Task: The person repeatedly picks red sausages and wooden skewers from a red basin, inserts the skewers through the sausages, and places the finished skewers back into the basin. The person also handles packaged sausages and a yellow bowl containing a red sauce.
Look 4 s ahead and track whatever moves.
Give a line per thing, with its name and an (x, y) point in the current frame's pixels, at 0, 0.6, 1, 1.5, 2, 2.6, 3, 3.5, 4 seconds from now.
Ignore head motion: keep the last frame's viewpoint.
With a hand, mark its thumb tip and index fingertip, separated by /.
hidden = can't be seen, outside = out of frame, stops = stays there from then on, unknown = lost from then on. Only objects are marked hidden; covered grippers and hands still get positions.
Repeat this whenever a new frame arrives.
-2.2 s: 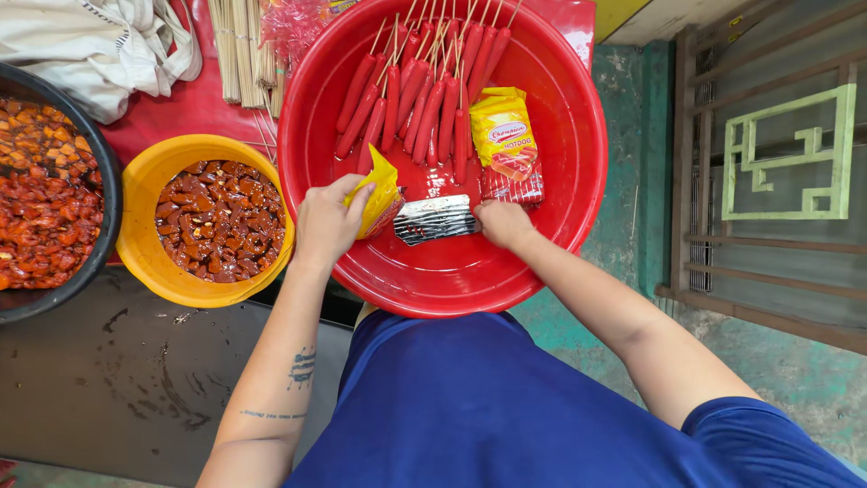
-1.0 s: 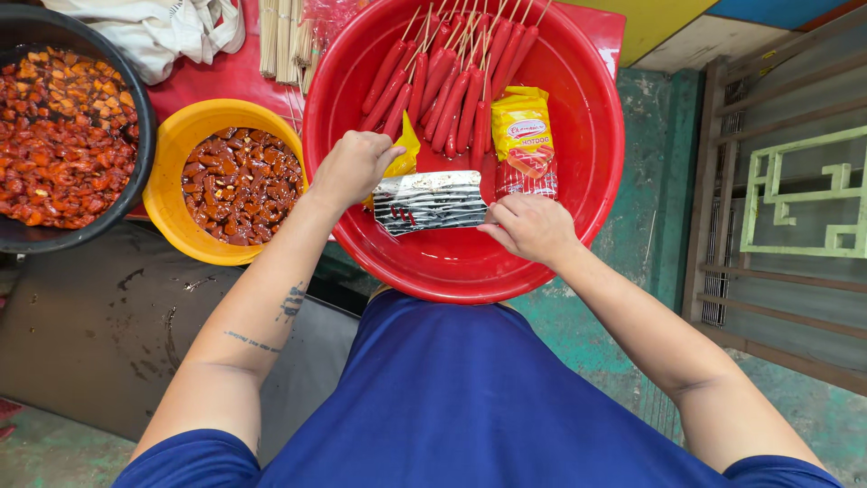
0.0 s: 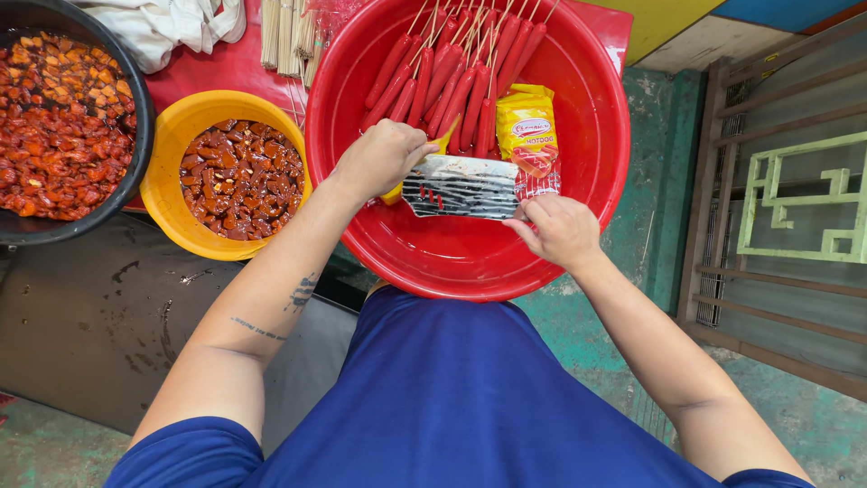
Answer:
steel cleaver: (463, 187) (505, 191) (468, 209) (440, 208) stops
yellow and red Champion hotdog bag: (417, 163) (415, 159) (429, 172) (441, 186) (414, 161) (448, 200) (438, 156) (455, 218) (460, 213)
bunch of short red sausages: hidden hidden hidden hidden (426, 179) (445, 200) hidden hidden hidden
left hand: (437, 148)/(418, 154) (421, 138)/(398, 146) (433, 145)/(417, 154) (449, 158)/(437, 167) (406, 108)/(390, 119) (471, 166)/(465, 161) (412, 94)/(398, 114) (415, 212)/(399, 202) (478, 220)/(479, 196)
right hand: (508, 225)/(526, 220) (542, 229)/(561, 224) (504, 235)/(512, 220) (440, 210)/(446, 184) (444, 215)/(441, 208) (440, 202)/(438, 165) (465, 227)/(459, 184) (511, 213)/(502, 191) (477, 231)/(478, 171)

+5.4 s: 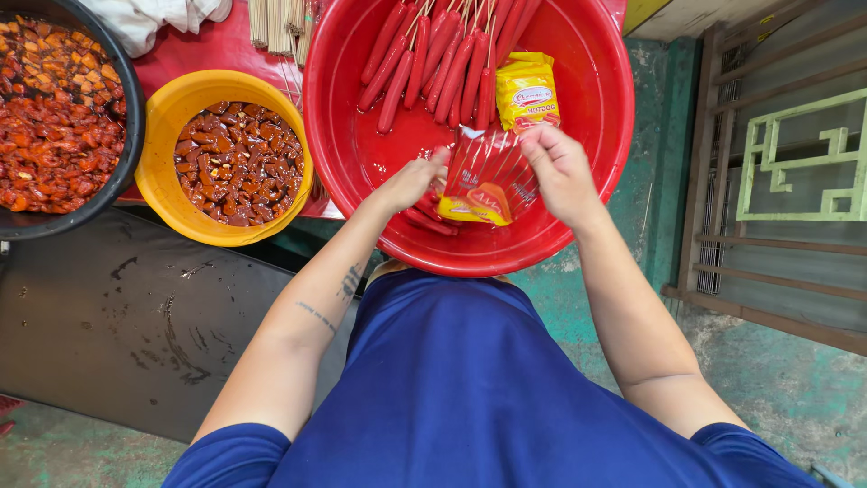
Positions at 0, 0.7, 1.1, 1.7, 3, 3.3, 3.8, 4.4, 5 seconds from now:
yellow and red Champion hotdog bag: (486, 176) (578, 131) (653, 97) outside outside outside outside stops
bunch of short red sausages: (428, 214) (462, 186) (470, 193) (451, 196) (427, 155) stops
left hand: (447, 172)/(451, 182) (445, 183)/(445, 148) (481, 162)/(491, 123) (471, 181)/(461, 138) outside outside outside outside outside
right hand: (524, 141)/(518, 149) (605, 127)/(619, 101) (699, 103)/(699, 86) outside outside outside outside outside outside

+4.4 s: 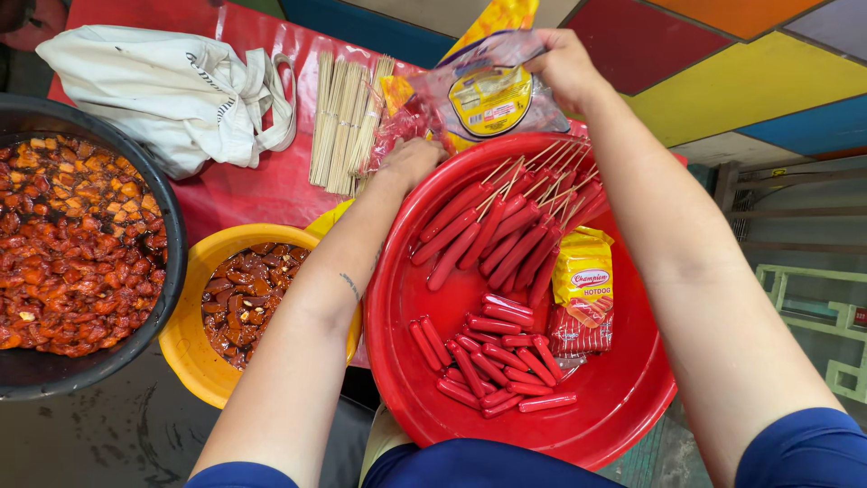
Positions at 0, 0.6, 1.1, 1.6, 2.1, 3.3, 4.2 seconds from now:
bunch of short red sausages: (493, 355) (493, 355) (493, 355) (493, 355) (493, 355) (515, 365) (506, 372)
clear wrapper with round yellow label: (488, 92) (523, 68) (529, 59) hidden hidden hidden hidden
red Big Shot hotdog bag: hidden (439, 98) (437, 91) (497, 63) (453, 76) (431, 195) (431, 195)
left hand: (445, 166)/(451, 160) (437, 164)/(439, 152) (454, 117)/(451, 108) (473, 60)/(467, 23) (421, 68)/(430, 60) (481, 345)/(476, 299) (500, 375)/(513, 331)
right hand: (521, 68)/(509, 51) (564, 49)/(552, 24) (582, 39)/(571, 15) (501, 57)/(482, 43) (509, 101)/(509, 64) (569, 337)/(562, 323) (574, 374)/(557, 363)

